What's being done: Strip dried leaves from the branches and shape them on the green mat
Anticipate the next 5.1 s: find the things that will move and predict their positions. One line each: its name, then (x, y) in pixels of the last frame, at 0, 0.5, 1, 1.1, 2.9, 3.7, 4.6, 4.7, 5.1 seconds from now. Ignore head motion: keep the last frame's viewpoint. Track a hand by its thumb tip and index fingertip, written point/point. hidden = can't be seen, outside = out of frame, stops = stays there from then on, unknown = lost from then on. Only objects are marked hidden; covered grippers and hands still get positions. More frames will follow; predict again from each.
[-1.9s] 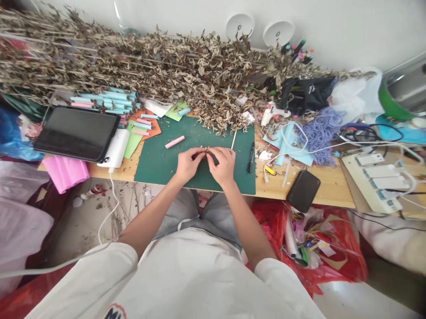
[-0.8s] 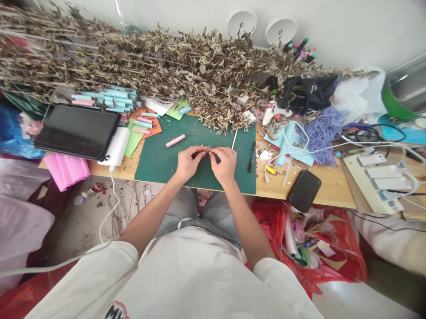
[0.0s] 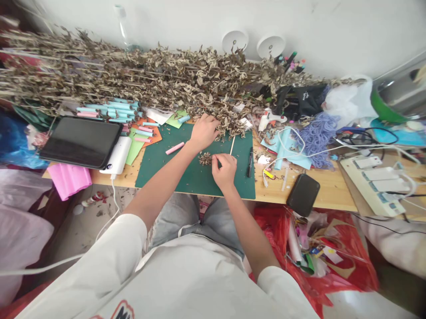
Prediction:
small bunch of dried leaves: hidden hidden hidden hidden hidden (207, 101) (206, 110) (206, 113) (202, 125)
left hand: (220, 130)/(221, 126) (221, 113)/(223, 113) (218, 123)/(220, 126) (218, 120)/(221, 122) unknown

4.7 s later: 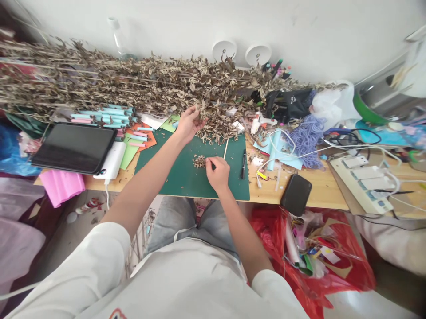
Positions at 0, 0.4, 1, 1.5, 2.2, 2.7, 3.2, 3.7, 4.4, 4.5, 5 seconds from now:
small bunch of dried leaves: (199, 118) (195, 130) (198, 160) (197, 159) (199, 160) (201, 160) (198, 159) stops
left hand: (206, 109)/(207, 108) (199, 122)/(202, 119) (201, 166)/(206, 158) (203, 163)/(201, 158) (202, 162)/(199, 159) (201, 159)/(198, 158) (203, 161)/(201, 158) (201, 162)/(204, 160) (205, 160)/(204, 157) (205, 162)/(204, 158) (202, 163)/(203, 161)

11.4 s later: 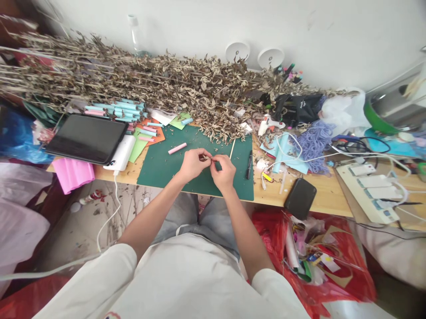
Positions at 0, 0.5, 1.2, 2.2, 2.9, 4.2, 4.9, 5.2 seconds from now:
left hand: (209, 161)/(211, 159) (209, 156)/(209, 155) (210, 160)/(211, 158) (208, 156)/(209, 153) (211, 159)/(211, 156) (208, 154)/(206, 152) (210, 160)/(208, 156) (211, 160)/(213, 157)

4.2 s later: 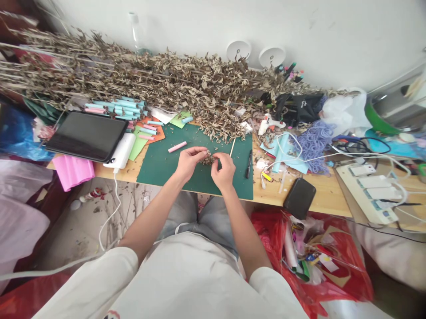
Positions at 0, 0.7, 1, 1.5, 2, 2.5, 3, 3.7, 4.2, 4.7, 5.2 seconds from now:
small bunch of dried leaves: (206, 155) (206, 157) (205, 158) (205, 157) (202, 157) (204, 157) (169, 166) (204, 157) stops
left hand: (208, 153)/(206, 150) (209, 159)/(207, 155) (211, 159)/(212, 156) (208, 156)/(207, 154) (209, 159)/(209, 156) (207, 159)/(208, 158) (179, 158)/(145, 148) (212, 155)/(208, 152) (211, 159)/(209, 156) (209, 154)/(209, 153) (210, 159)/(210, 156)

